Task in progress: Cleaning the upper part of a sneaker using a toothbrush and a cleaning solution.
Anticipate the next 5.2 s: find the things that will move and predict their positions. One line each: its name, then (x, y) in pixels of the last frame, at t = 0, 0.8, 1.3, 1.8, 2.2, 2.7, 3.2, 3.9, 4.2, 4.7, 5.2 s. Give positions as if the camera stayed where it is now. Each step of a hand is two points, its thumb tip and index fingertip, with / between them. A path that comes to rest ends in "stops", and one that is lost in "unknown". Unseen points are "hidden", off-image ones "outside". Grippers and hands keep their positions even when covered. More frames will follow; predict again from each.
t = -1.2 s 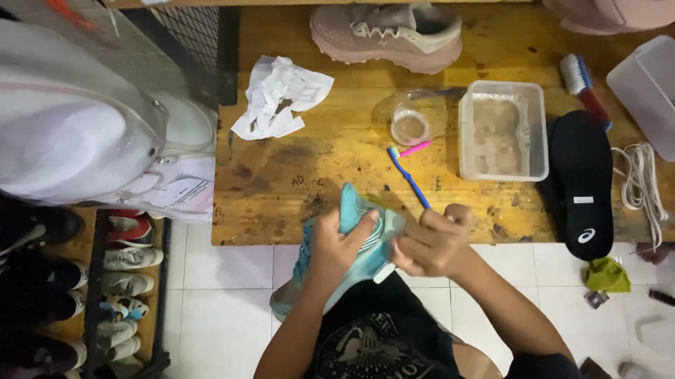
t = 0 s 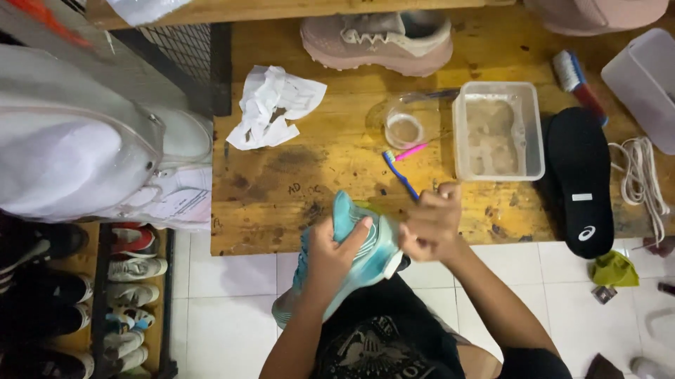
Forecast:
teal sneaker: (340, 261) (342, 261) (342, 258) (341, 262) (329, 274) (326, 268) (330, 270) stops
white toothbrush: (403, 251) (406, 246) (421, 227) (437, 103) (422, 111) (394, 268) (394, 240) (401, 236) (401, 248) (397, 269) (394, 252)
left hand: (369, 220)/(352, 249) (368, 219)/(353, 248) (370, 218)/(351, 248) (369, 221)/(346, 250) (372, 244)/(361, 248) (370, 243)/(363, 253) (373, 248)/(364, 259) (367, 244)/(353, 264) (368, 247)/(354, 266) (369, 254)/(352, 273) (367, 255)/(352, 272)
right hand: (402, 221)/(419, 236) (403, 219)/(423, 236) (405, 222)/(422, 223) (446, 97)/(452, 102) (431, 108)/(426, 104) (391, 227)/(411, 240) (390, 208)/(413, 221) (399, 209)/(421, 225) (397, 219)/(416, 235) (396, 228)/(408, 243) (388, 215)/(405, 227)

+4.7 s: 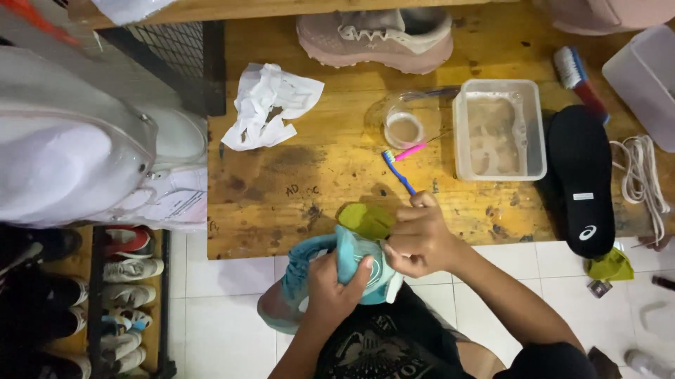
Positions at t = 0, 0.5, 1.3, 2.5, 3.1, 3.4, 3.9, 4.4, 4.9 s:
teal sneaker: (331, 276) (333, 276) (335, 280) (340, 275) (340, 274) (330, 273) (320, 277) (242, 274) (291, 269)
white toothbrush: (399, 275) (397, 260) (393, 267) (407, 255) (432, 242) (403, 248) (433, 199) (461, 205) (461, 205)
yellow-green cloth with black edge: (367, 221) (367, 221) (367, 221) (367, 221) (367, 221) (367, 221) (367, 221) (367, 243) (436, 280)
left hand: (370, 260)/(352, 279) (368, 261)/(353, 278) (366, 264)/(353, 279) (358, 260)/(346, 276) (336, 263)/(334, 269) (324, 269)/(321, 266) (307, 275)/(294, 252) (284, 305)/(204, 331) (274, 312)/(214, 278)
right hand: (397, 233)/(409, 248) (389, 220)/(406, 232) (376, 227)/(401, 237) (397, 228)/(411, 245) (422, 205)/(430, 230) (395, 210)/(412, 236) (436, 183)/(439, 196) (351, 242)/(358, 206) (460, 262)/(467, 242)

